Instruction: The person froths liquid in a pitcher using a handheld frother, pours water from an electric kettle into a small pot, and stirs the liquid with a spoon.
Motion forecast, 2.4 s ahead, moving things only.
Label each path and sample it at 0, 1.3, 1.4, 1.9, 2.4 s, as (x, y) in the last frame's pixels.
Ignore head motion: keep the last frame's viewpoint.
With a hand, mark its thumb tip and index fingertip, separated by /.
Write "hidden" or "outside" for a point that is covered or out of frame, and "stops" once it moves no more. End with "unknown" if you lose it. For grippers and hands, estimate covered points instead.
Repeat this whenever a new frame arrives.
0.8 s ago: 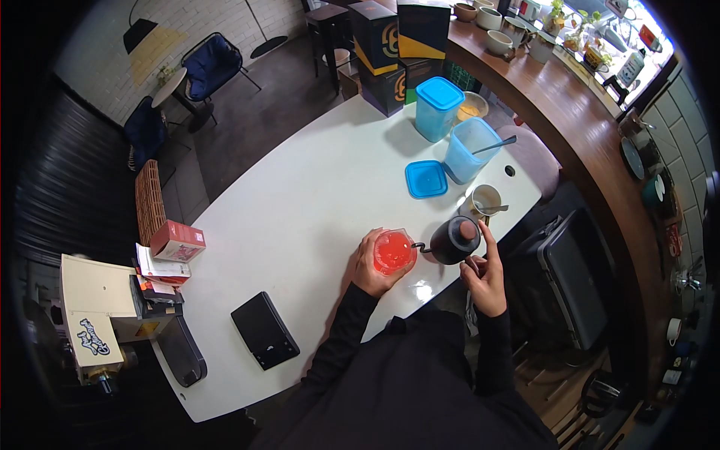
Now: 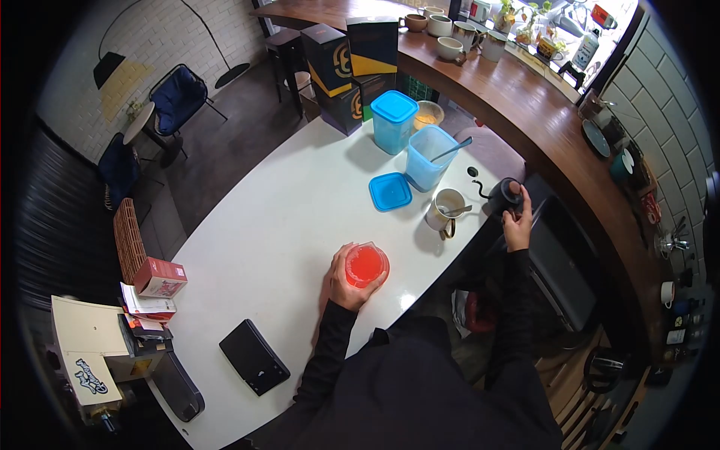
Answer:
black gooseneck kettle: (505, 197) (485, 186) stops
metal spoon: (457, 210) (455, 209) (456, 209) (414, 239) (373, 268)
right hand: (504, 213)/(520, 185) (461, 204)/(472, 213) (464, 203)/(475, 212) (442, 236)/(447, 242) (385, 265)/(391, 268)

